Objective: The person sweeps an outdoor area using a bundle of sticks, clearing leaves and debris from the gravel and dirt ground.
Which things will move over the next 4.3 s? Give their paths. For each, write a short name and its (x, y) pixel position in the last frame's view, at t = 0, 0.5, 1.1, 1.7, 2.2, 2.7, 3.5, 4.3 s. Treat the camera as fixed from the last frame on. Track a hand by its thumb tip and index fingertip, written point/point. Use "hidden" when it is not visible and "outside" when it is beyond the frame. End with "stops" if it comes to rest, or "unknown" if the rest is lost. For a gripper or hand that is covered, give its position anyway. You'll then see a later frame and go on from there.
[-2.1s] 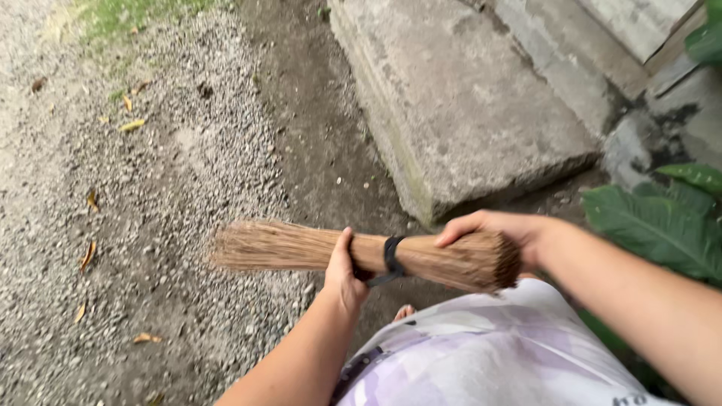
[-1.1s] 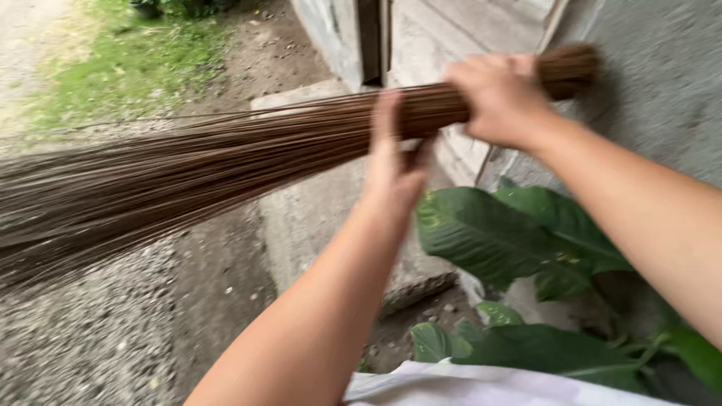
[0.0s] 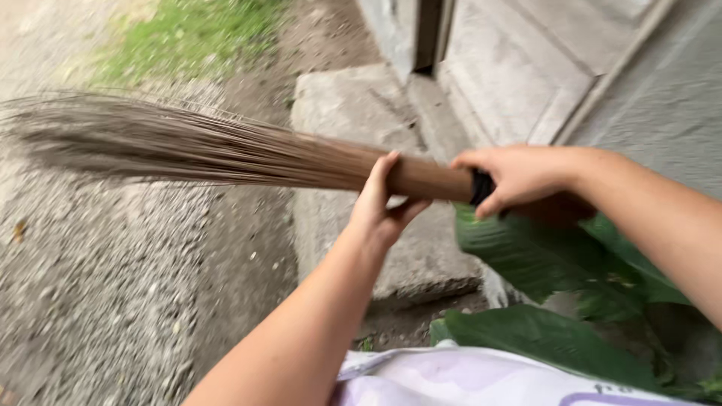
stick broom: (310, 161) (262, 302) (145, 376) (182, 297) (170, 256) (77, 297) (42, 318) outside
left hand: (390, 153)/(397, 165) (261, 272)/(277, 283) outside outside (116, 361)/(136, 367) (110, 359)/(129, 364) (105, 382)/(123, 380) outside
right hand: (476, 219)/(450, 166) (258, 321)/(271, 342) (150, 359)/(149, 368) (177, 283)/(171, 292) (162, 254)/(157, 258) (74, 292)/(102, 296) (34, 324)/(58, 327) outside/(0, 383)

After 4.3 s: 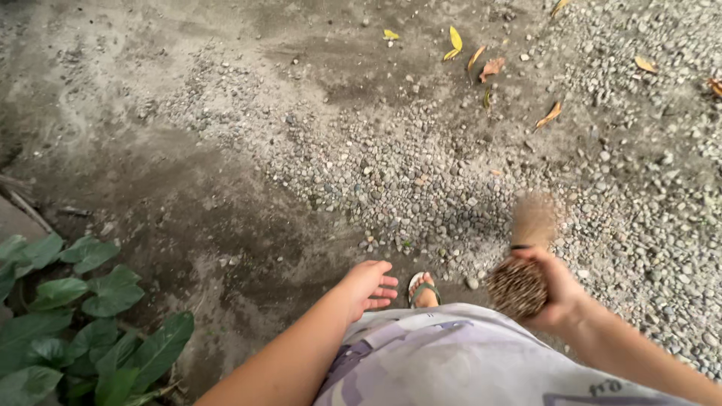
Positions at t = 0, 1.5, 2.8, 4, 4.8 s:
stick broom: (527, 253) (655, 117) (465, 78) (412, 39) outside
left hand: (388, 265)/(391, 267) (452, 183)/(451, 188) (398, 146)/(401, 153) (376, 81)/(377, 92) (454, 11)/(454, 25)
right hand: (516, 250)/(502, 259) (645, 114)/(629, 125) (474, 58)/(465, 84) (424, 23)/(421, 43) outside

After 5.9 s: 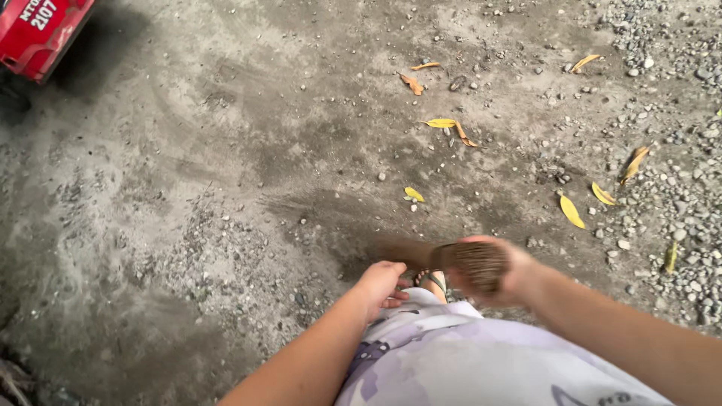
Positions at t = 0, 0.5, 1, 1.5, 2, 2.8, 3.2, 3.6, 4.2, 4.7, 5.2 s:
stick broom: (440, 257) (549, 199) (421, 203) (520, 149) (507, 123) (464, 88) (577, 20) (355, 8) outside outside outside
large yellow leaf: (440, 123) (440, 123) (440, 123) (440, 123) (440, 123) (440, 123) (440, 123) (440, 123) (509, 102) (587, 112) (587, 112)
ragged orange-brown leaf: (412, 83) (412, 83) (412, 83) (412, 83) (412, 83) (412, 83) (412, 83) (412, 83) (412, 83) (412, 83) (558, 28)
thin orange leaf: (425, 65) (425, 65) (425, 65) (425, 65) (425, 65) (425, 65) (425, 65) (425, 65) (425, 65) (425, 65) (524, 12)
left hand: (402, 267)/(405, 270) (378, 243)/(381, 248) (362, 236)/(366, 236) (373, 227)/(380, 225) (395, 176)/(400, 179) (419, 111)/(425, 129) (408, 107)/(414, 116) (345, 62)/(361, 79) (349, 44)/(353, 60) (332, 40)/(340, 59) (342, 35)/(347, 51)
right hand: (463, 239)/(457, 252) (540, 194)/(534, 201) (453, 191)/(441, 198) (527, 141)/(512, 145) (552, 114)/(535, 118) (506, 73)/(488, 78) (550, 5)/(538, 29) outside/(353, 16) outside outside/(330, 7) outside

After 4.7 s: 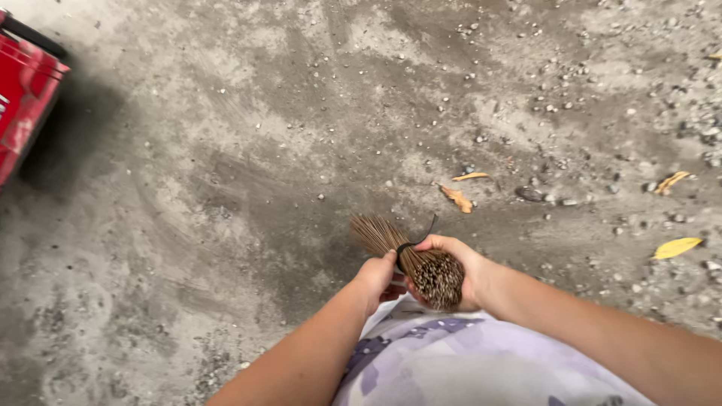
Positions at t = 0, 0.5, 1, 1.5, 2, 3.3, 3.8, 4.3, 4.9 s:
stick broom: (406, 255) (642, 200) (451, 188) outside (650, 155) outside (696, 39) outside outside
ragged orange-brown leaf: (457, 198) (649, 162) (695, 142) (695, 142) (695, 142) (695, 142) (695, 142) hidden hidden
thin orange leaf: (469, 176) (596, 131) (640, 128) (640, 128) (640, 128) (640, 128) (640, 128) hidden hidden
left hand: (393, 251)/(403, 265) (408, 245)/(411, 255) (427, 204)/(429, 213) (506, 153)/(501, 167) (549, 123)/(541, 138) (536, 19)/(516, 61) (631, 23)/(606, 55) outside/(705, 52) outside
right hand: (421, 244)/(411, 262) (634, 192)/(622, 199) (469, 177)/(457, 197) outside/(706, 139) (707, 150)/(684, 165) outside/(702, 71) outside/(708, 60) outside outside

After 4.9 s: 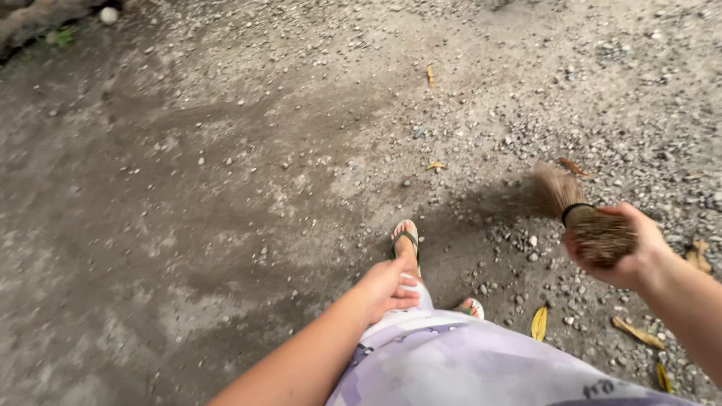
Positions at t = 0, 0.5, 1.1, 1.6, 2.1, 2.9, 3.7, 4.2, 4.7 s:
stick broom: (578, 214) (378, 177) (528, 110) (467, 111) (550, 54) (550, 13) (499, 5) (411, 1) outside
small curled yellow leaf: (435, 166) (435, 166) (475, 110) (512, 59) (502, 67) (502, 67) (502, 67) (502, 67) hidden
left hand: (405, 255)/(411, 269) (380, 186)/(383, 206) (379, 167)/(381, 185) (417, 131)/(416, 151) (458, 107)/(458, 129) (406, 83)/(409, 102) (368, 71)/(370, 92) (395, 39)/(396, 61) (454, 7)/(450, 32)
right hand: (598, 212)/(580, 225) (392, 167)/(383, 186) (526, 103)/(520, 118) (492, 97)/(483, 119) (562, 48)/(551, 73) (545, 7)/(532, 26) outside/(511, 9) outside/(420, 11) outside

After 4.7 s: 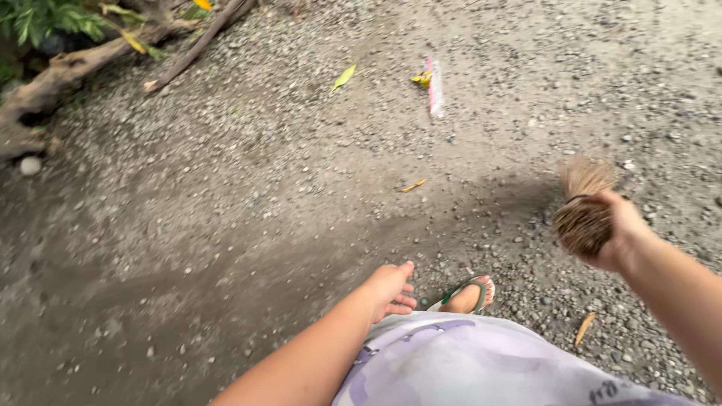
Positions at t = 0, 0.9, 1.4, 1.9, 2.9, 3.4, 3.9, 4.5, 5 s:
stick broom: (584, 205) (697, 255) outside (718, 224) outside outside outside outside outside
left hand: (409, 264)/(410, 275) (553, 196)/(540, 209) (668, 220)/(636, 227) (688, 167)/(657, 174) (704, 200)/(670, 202) outside/(699, 334) outside/(700, 367) outside outside
right hand: (592, 198)/(577, 206) (698, 269)/(674, 288) outside outside/(698, 228) outside/(709, 284) outside outside outside outside

